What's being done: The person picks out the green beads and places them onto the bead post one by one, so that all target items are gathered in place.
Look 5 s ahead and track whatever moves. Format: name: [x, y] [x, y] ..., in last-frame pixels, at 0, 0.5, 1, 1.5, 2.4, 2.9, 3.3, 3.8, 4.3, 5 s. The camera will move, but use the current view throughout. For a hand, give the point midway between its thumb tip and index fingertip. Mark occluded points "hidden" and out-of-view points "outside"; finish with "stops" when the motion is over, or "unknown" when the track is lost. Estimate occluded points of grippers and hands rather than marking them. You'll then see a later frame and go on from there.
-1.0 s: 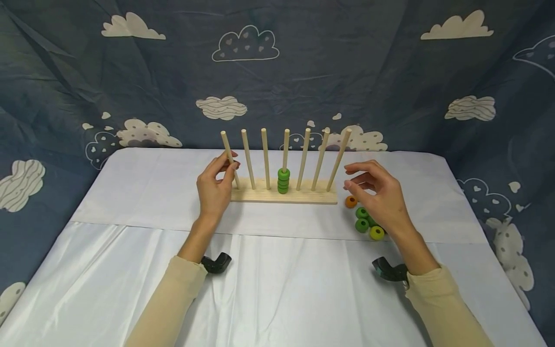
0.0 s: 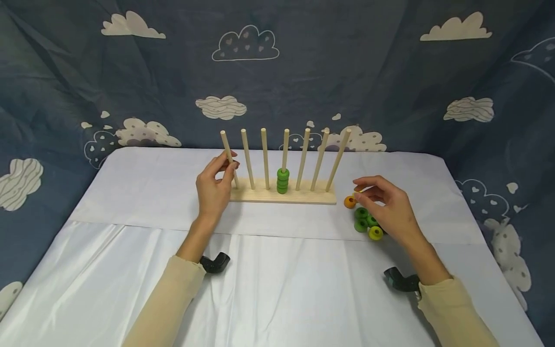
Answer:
green wooden bead: [361, 213] [361, 213] [361, 213] [361, 213] [361, 213] [360, 213] [360, 209] [359, 195] [355, 187] [347, 179]
right hand: [361, 190] [364, 198] [371, 207] [372, 213] [370, 214] [368, 214] [367, 208] [366, 195] [362, 188] [352, 180]

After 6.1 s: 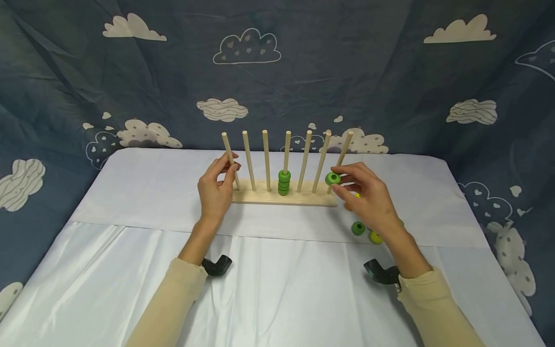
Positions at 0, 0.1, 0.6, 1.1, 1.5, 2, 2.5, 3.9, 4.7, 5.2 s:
green wooden bead: [333, 179] [331, 179] [322, 176] [316, 174] [310, 170] [304, 164] [301, 155] [293, 135] [290, 133] [288, 134]
right hand: [339, 179] [337, 179] [329, 177] [322, 174] [317, 169] [312, 164] [309, 158] [302, 140] stops

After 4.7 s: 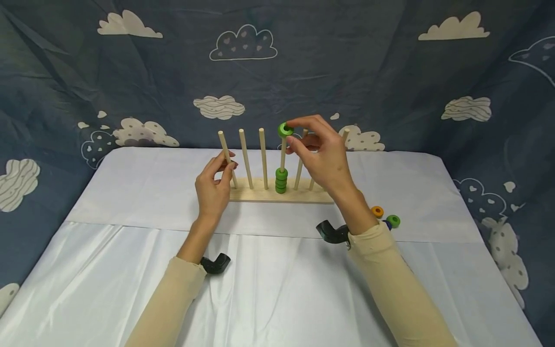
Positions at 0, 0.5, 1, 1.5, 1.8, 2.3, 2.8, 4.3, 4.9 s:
green wooden bead: [286, 130] [285, 131] [282, 167] stops
right hand: [295, 134] [296, 138] [297, 141] [307, 144] [318, 149] [328, 157] [336, 166] [358, 192] [365, 204]

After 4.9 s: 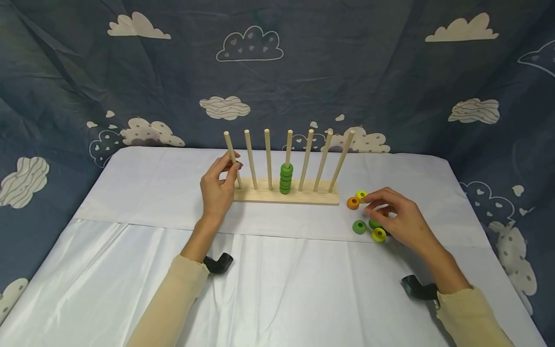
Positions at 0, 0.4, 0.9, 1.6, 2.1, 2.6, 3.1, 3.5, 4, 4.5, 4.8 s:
green wooden bead: [359, 227] [359, 227] [359, 227] [359, 221] [358, 204] [358, 192] [351, 183] [346, 176] [337, 172] [328, 168] [320, 165]
right hand: [370, 206] [369, 216] [364, 227] [364, 220] [362, 206] [362, 193] [356, 183] [350, 177] [343, 172] [336, 168] [328, 165]

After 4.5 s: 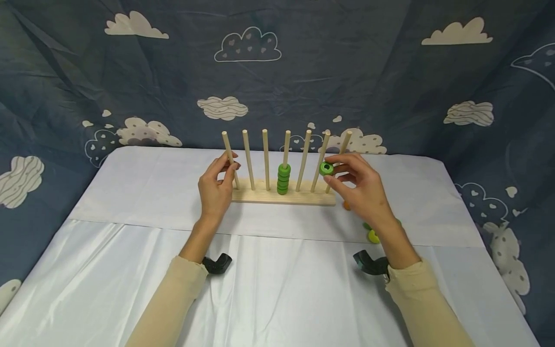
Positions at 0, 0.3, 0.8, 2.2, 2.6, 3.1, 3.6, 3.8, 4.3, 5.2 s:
green wooden bead: [326, 169] [318, 165] [310, 159] [298, 138] [295, 133] [293, 130] [292, 129] [289, 130] [288, 133] [285, 163]
right hand: [333, 169] [326, 166] [319, 161] [307, 141] [304, 137] [301, 134] [300, 133] [300, 135] [299, 138] [323, 141]

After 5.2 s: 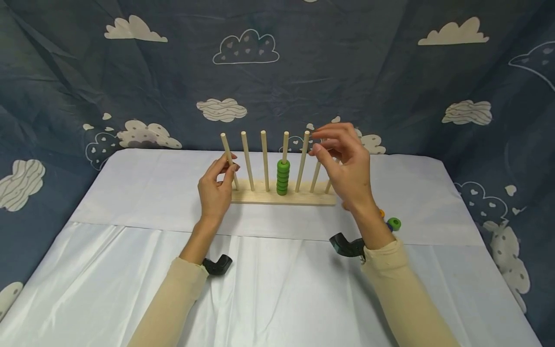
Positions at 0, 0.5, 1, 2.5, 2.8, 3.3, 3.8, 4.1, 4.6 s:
right hand: [321, 142] [335, 152] [345, 163] [369, 184] [374, 189] [381, 197] [388, 203] [394, 208] [397, 222]

